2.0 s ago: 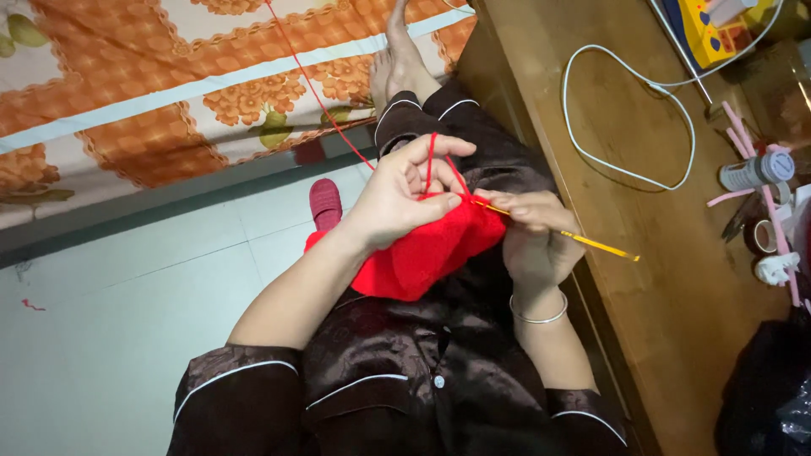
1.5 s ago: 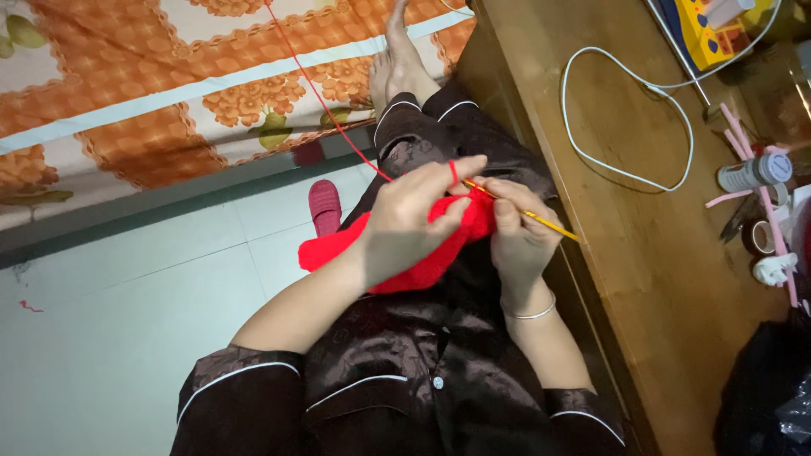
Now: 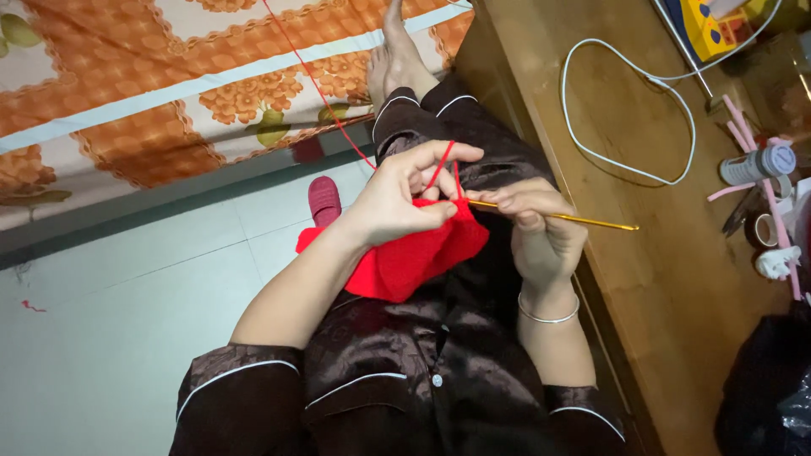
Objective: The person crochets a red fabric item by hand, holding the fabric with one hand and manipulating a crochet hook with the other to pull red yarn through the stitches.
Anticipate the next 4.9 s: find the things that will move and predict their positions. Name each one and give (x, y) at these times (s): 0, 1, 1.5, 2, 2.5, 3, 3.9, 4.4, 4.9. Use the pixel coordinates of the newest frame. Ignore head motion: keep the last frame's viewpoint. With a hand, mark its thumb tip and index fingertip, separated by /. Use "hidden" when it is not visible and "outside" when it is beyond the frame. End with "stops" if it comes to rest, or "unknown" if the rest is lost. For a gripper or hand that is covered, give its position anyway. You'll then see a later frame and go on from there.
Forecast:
red crocheted fabric: (416, 251) (412, 252) (416, 250) (428, 248) (424, 250) (405, 228) (374, 224) (395, 212) (395, 192)
gold crochet hook: (551, 215) (521, 201) (516, 193) (524, 194) (521, 204) (493, 165) (432, 162) (442, 157) (448, 136)
red yarn strand: (446, 155) (458, 159) (449, 154) (444, 152) (445, 157) (415, 143) (390, 139) (388, 134) (386, 114)
left hand: (455, 206)/(476, 149) (472, 201)/(487, 153) (471, 209)/(471, 144) (452, 215)/(468, 147) (458, 200)/(473, 154) (430, 170)/(435, 168) (396, 157)/(400, 153) (400, 154)/(403, 149) (400, 134)/(403, 130)
right hand: (525, 208)/(506, 210) (504, 193)/(487, 190) (490, 190)/(489, 188) (502, 188)/(503, 188) (489, 197)/(485, 196) (457, 207)/(467, 178) (388, 229)/(372, 208) (450, 198)/(455, 171) (433, 136)/(421, 134)

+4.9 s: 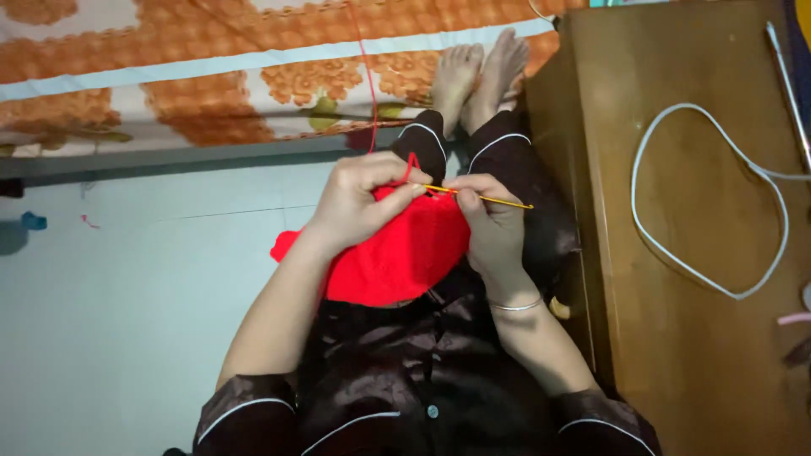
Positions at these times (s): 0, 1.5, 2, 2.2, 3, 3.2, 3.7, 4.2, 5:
red crocheted fabric: (399, 250) (418, 297) (332, 263) (333, 268) (364, 271) (369, 268) (369, 279) (384, 299) (404, 300)
gold crochet hook: (476, 196) (502, 264) (388, 191) (391, 195) (427, 208) (434, 209) (462, 215) (473, 247) (510, 253)
red yarn strand: (411, 163) (445, 209) (286, 162) (292, 175) (350, 180) (354, 175) (369, 168) (381, 194) (410, 196)
left hand: (421, 187)/(424, 185) (440, 275)/(472, 208) (311, 212)/(311, 144) (265, 205)/(317, 150) (365, 235)/(373, 163) (376, 237)/(376, 163) (387, 251)/(390, 153) (400, 274)/(407, 177) (415, 269)/(428, 181)
right hand: (462, 189)/(451, 181) (490, 256)/(481, 250) (370, 193)/(361, 190) (373, 190)/(360, 192) (420, 200)/(407, 207) (423, 202)/(409, 207) (447, 208)/(434, 212) (449, 236)/(462, 234) (491, 254)/(482, 249)

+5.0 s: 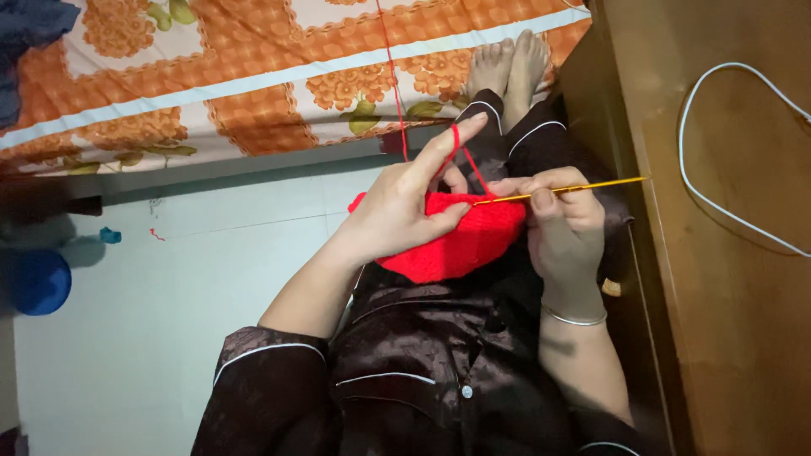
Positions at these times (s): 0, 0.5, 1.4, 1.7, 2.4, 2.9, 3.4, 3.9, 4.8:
red crocheted fabric: (454, 243) (455, 243) (454, 244) (449, 259) (457, 250) (481, 232) (456, 248) (450, 252) (447, 251)
gold crochet hook: (558, 190) (560, 196) (531, 245) (535, 245) (551, 205) (534, 188) (543, 208) (565, 212) (552, 189)
red yarn strand: (456, 137) (452, 140) (440, 143) (464, 150) (457, 160) (475, 192) (452, 152) (453, 154) (462, 174)
left hand: (463, 213)/(474, 118) (468, 210)/(477, 113) (486, 206)/(465, 115) (491, 214)/(497, 124) (486, 204)/(491, 152) (484, 200)/(503, 179) (488, 205)/(480, 143) (470, 208)/(479, 152) (475, 210)/(488, 178)
right hand: (539, 192)/(529, 191) (542, 198)/(529, 198) (497, 216)/(494, 206) (507, 232)/(499, 224) (536, 201)/(527, 195) (531, 188)/(521, 170) (510, 201)/(506, 191) (538, 204)/(522, 206) (552, 186)/(533, 185)

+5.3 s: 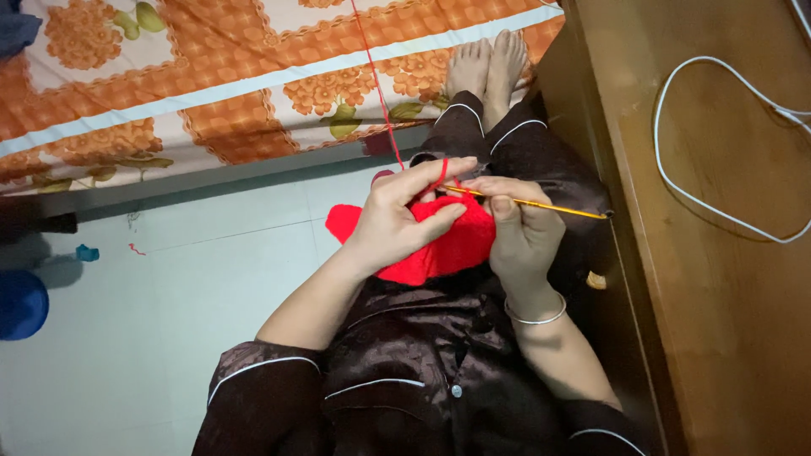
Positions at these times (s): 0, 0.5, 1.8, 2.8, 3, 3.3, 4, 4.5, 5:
gold crochet hook: (522, 201) (535, 187) (556, 202) (542, 245) (548, 228) (524, 207) (520, 177) (526, 204) (532, 211)
red yarn strand: (444, 168) (434, 163) (434, 163) (430, 161) (427, 164) (435, 170) (428, 168) (419, 150) (421, 152)
left hand: (468, 211)/(475, 161) (464, 209)/(467, 156) (454, 202)/(462, 153) (449, 205)/(458, 157) (446, 203)/(455, 166) (458, 203)/(468, 164) (454, 199)/(452, 150) (460, 209)/(443, 131) (425, 212)/(444, 142)
right hand: (497, 195)/(487, 193) (524, 179)/(505, 182) (529, 197)/(512, 196) (501, 229)/(492, 224) (520, 216)/(500, 214) (504, 203)/(492, 197) (529, 177)/(516, 163) (506, 202)/(496, 193) (515, 206)/(492, 202)

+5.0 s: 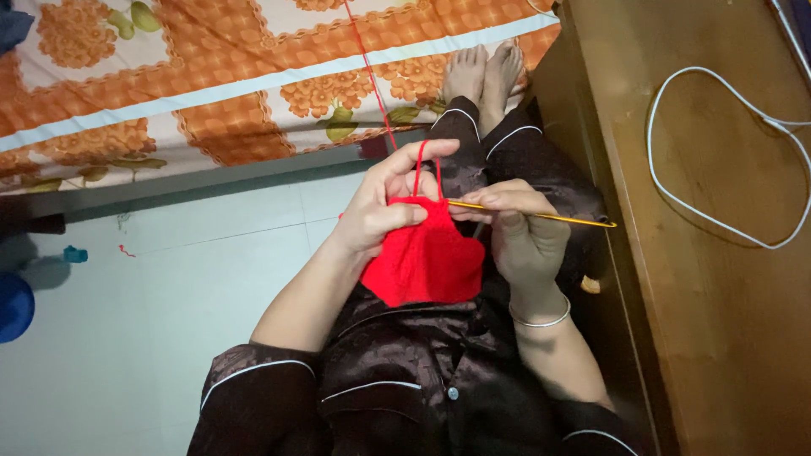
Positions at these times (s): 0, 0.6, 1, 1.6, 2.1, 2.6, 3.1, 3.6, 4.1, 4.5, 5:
red crocheted fabric: (424, 258) (416, 260) (432, 248) (433, 246) (433, 245) (438, 244) (438, 243) (430, 254) (434, 246) (431, 247) (441, 237)
gold crochet hook: (531, 214) (530, 194) (517, 190) (522, 178) (536, 185) (546, 198) (508, 249) (538, 229) (532, 202) (529, 204) (511, 235)
red yarn strand: (421, 155) (429, 165) (437, 156) (424, 163) (424, 162) (429, 164) (425, 163) (428, 162) (432, 175) (410, 157) (435, 189)
left hand: (425, 214)/(444, 145) (419, 217)/(455, 165) (445, 201)/(461, 146) (441, 207)/(453, 155) (437, 203)/(449, 150) (440, 204)/(455, 154) (448, 202)/(452, 144) (444, 202)/(452, 154) (445, 201)/(460, 174) (432, 185)/(444, 145) (430, 200)/(457, 173)
right hand: (515, 209)/(492, 204) (531, 192)/(502, 202) (503, 186)/(485, 186) (514, 173)/(495, 180) (526, 180)/(507, 188) (517, 191)/(500, 199) (469, 211)/(464, 200) (507, 224)/(489, 208) (525, 200)/(503, 194) (515, 199)/(494, 198) (469, 208)/(467, 198)

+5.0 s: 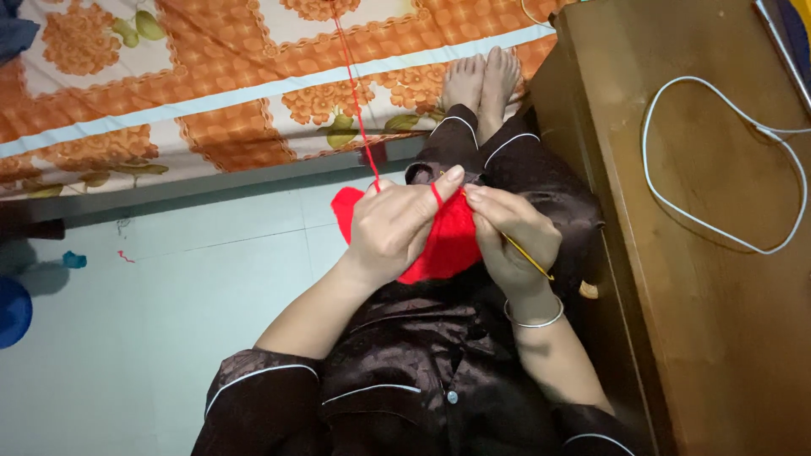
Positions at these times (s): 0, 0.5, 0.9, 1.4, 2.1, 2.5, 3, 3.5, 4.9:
red crocheted fabric: (441, 241) (442, 233) (436, 248) (426, 260) (439, 249) (441, 249) (444, 249) stops
gold crochet hook: (509, 239) (509, 191) (542, 205) (545, 198) (524, 199) (539, 190) (552, 197) (556, 201) (522, 219)
red yarn strand: (435, 194) (411, 168) (426, 160) (436, 170) (444, 166) (441, 168) (439, 172) (440, 175) (446, 182)
left hand: (430, 204)/(456, 178) (425, 182)/(434, 146) (459, 211)/(450, 146) (437, 222)/(461, 166) (467, 212)/(473, 156) (452, 212)/(469, 163) (450, 214)/(466, 162) (452, 210)/(466, 164) (455, 208)/(468, 163)
right hand: (468, 212)/(466, 202) (508, 188)/(494, 175) (532, 201)/(507, 198) (544, 196)/(514, 199) (511, 194)/(490, 192) (536, 187)/(515, 191) (540, 191)/(517, 197) (539, 198)/(517, 202) (482, 205)/(475, 201)

